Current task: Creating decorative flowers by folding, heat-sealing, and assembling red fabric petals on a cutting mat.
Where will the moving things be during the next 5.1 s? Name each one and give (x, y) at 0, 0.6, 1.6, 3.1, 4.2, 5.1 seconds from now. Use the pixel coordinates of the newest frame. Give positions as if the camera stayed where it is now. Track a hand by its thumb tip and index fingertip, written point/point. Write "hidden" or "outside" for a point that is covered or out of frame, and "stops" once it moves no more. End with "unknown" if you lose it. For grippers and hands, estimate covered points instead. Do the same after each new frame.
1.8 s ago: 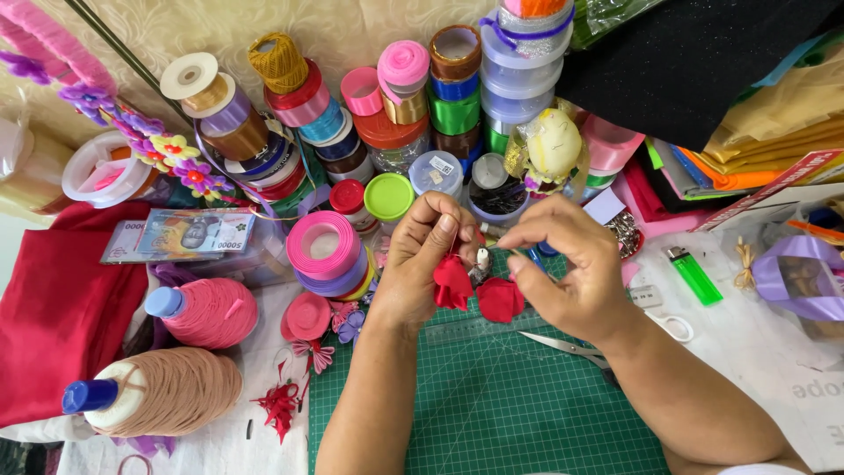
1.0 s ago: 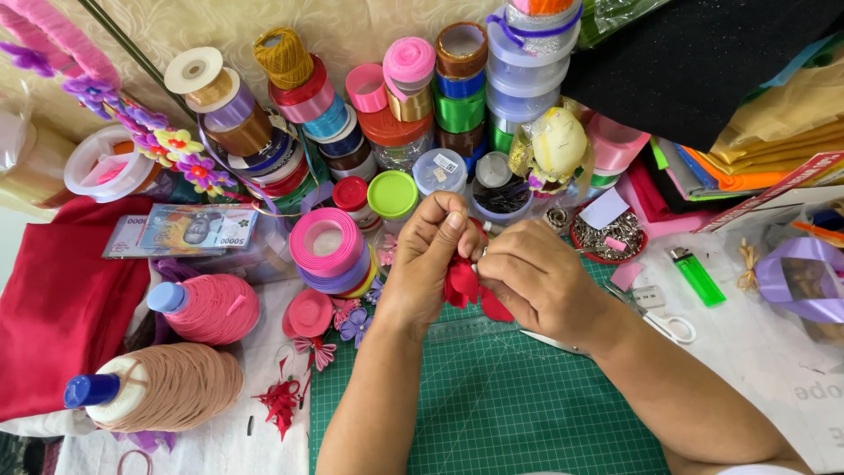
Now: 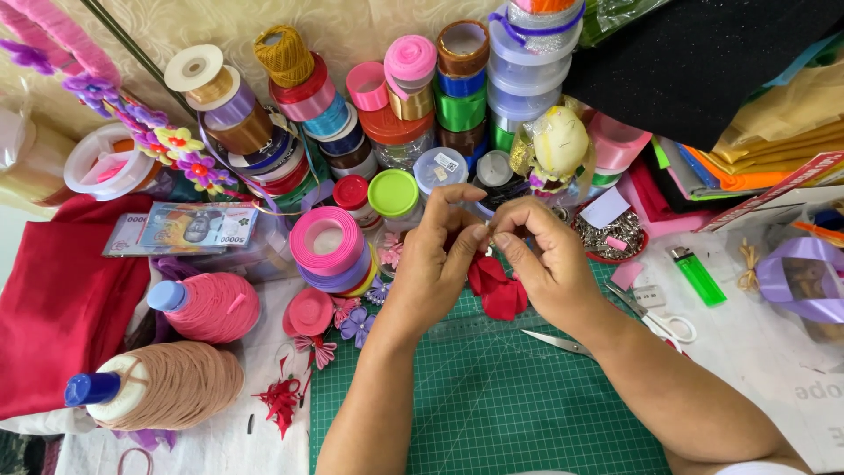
red fabric flower: (485, 276) (490, 279) (488, 268) (484, 255) (498, 265) (489, 269)
left hand: (479, 225)/(481, 196) (479, 231)/(493, 200) (489, 243)/(470, 195) (485, 236)/(486, 199) (505, 231)/(508, 241) (477, 218)/(477, 223)
right hand: (500, 227)/(496, 239) (495, 230)/(493, 240) (505, 226)/(503, 230) (506, 232)/(496, 237) (513, 230)/(501, 233) (518, 250)/(499, 254)

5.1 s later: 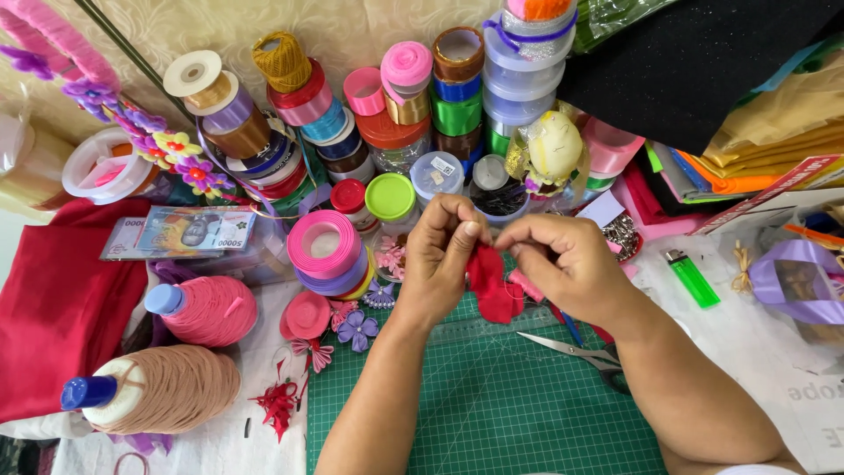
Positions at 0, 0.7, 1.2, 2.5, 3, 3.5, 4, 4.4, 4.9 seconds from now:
red fabric flower: (485, 270) (485, 237) (481, 239) (451, 248) (474, 254) stops
white-handled scissors: (663, 324) (663, 324) hidden (678, 323) (541, 345) (524, 335) (522, 333) (520, 331) (537, 335)
left hand: (473, 220)/(474, 225) (506, 239)/(492, 206) (505, 250)/(476, 198) (462, 254)/(454, 197) (486, 264)/(483, 205) (494, 267)/(495, 211) (492, 267)/(497, 211) (494, 266)/(498, 212) (489, 264)/(491, 207)
right hand: (514, 252)/(495, 256) (503, 229)/(500, 227) (519, 220)/(516, 221) (694, 344)/(707, 331) (533, 383)/(534, 383) (512, 365)/(522, 378) (516, 366)/(524, 379) (511, 365)/(517, 377) (548, 368)/(530, 379)

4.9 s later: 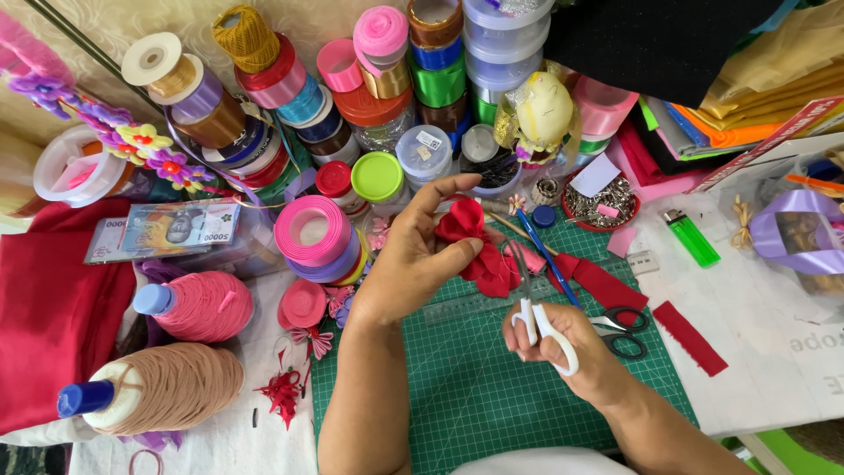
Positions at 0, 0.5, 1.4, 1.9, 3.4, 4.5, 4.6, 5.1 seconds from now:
red fabric flower: (464, 231) (470, 235) (461, 226) (475, 233) (480, 208) (491, 203) (492, 204) (508, 205)
white-handled scissors: (531, 309) (523, 309) (665, 298) (699, 345) stops
left hand: (478, 240)/(477, 180) (487, 245)/(489, 186) (476, 236)/(476, 210) (477, 251)/(466, 182) (480, 208)/(393, 143) (488, 213)/(421, 143) (483, 210)/(415, 142) (504, 223)/(438, 147)
right hand: (545, 341)/(528, 352) (525, 341)/(530, 360) (673, 316)/(685, 303) (604, 269)/(602, 235) (512, 233)/(511, 230) (496, 201)/(497, 205) (500, 199)/(493, 202) (509, 196)/(501, 178)

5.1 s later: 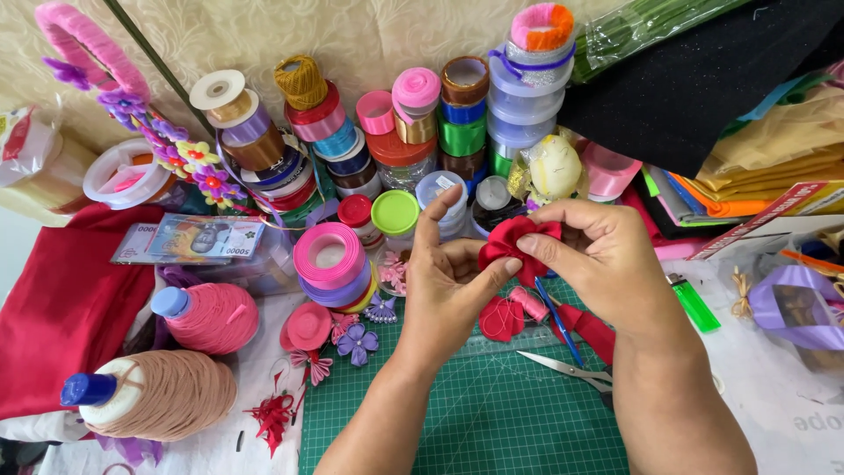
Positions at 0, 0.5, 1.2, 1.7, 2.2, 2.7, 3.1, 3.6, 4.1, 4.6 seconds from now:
red fabric flower: (520, 248) (505, 263) (501, 252) (495, 254) (498, 227) (478, 234) (487, 243) stops
left hand: (515, 262)/(460, 190) (482, 272)/(461, 186) (494, 264)/(444, 180) (482, 260)/(433, 177) (501, 250)/(424, 179) (480, 234)/(406, 190) (489, 240)/(410, 182) (509, 255)/(435, 184) (490, 246)/(442, 186) (490, 247)/(433, 185)
right hand: (520, 241)/(514, 224) (508, 253)/(499, 243) (503, 251)/(502, 236) (494, 257)/(496, 224) (503, 228)/(517, 193) (487, 242)/(501, 201) (502, 220)/(502, 217) (507, 228)/(513, 241) (504, 237)/(508, 245) (515, 246)/(511, 252)

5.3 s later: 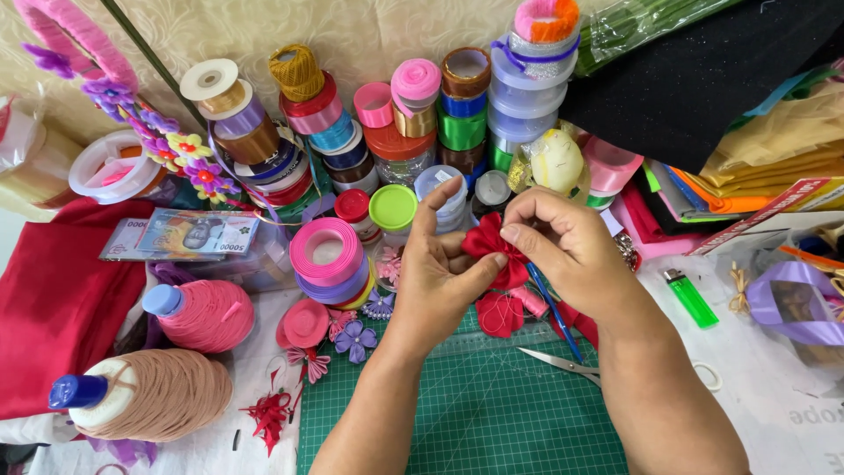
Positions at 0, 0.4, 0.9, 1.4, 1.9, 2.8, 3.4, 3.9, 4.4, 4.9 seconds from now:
red fabric flower: (494, 245) (489, 236) (511, 244) (505, 259) (506, 244) (503, 247) (493, 227) (485, 241) (499, 253) (500, 259)
left hand: (500, 258)/(456, 186) (489, 245)/(437, 179) (497, 247)/(479, 212) (484, 299)/(502, 290) (454, 223)/(432, 189) (488, 238)/(456, 192) (493, 233)/(445, 183) (500, 250)/(454, 191) (511, 256)/(459, 188) (513, 262)/(459, 188)
right hand: (505, 229)/(501, 235) (500, 235)/(494, 234) (528, 236)/(539, 227) (544, 239)/(554, 244) (533, 229)/(536, 203) (531, 228)/(529, 198) (502, 239)/(508, 201) (505, 233)/(507, 195) (513, 240)/(517, 178) (510, 251)/(506, 207)

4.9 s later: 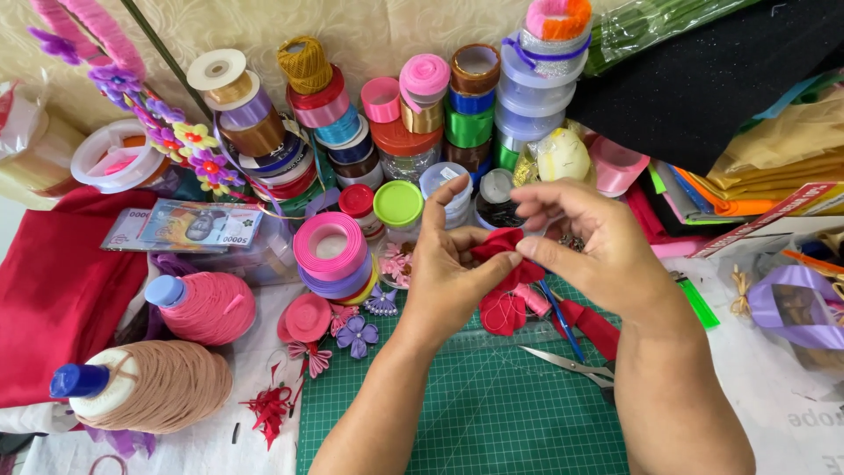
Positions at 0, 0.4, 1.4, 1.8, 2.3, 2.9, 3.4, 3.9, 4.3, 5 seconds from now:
red fabric flower: (506, 255) (511, 248) (504, 244) (497, 240) (488, 243) (502, 241) (497, 240) (503, 222) (502, 219) (497, 231)
left hand: (520, 258)/(466, 183) (510, 252)/(457, 183) (507, 249)/(455, 176) (502, 245)/(446, 175) (489, 243)/(454, 184) (504, 246)/(449, 173) (501, 239)/(451, 172) (500, 222)/(500, 207) (462, 215)/(451, 176) (502, 236)/(437, 173)
right hand: (517, 247)/(514, 203) (517, 218)/(514, 214) (519, 221)/(517, 203) (508, 234)/(506, 224) (517, 233)/(503, 222) (506, 226)/(504, 227) (512, 221)/(509, 217) (516, 220)/(516, 213) (511, 226)/(520, 213) (522, 217)/(528, 210)

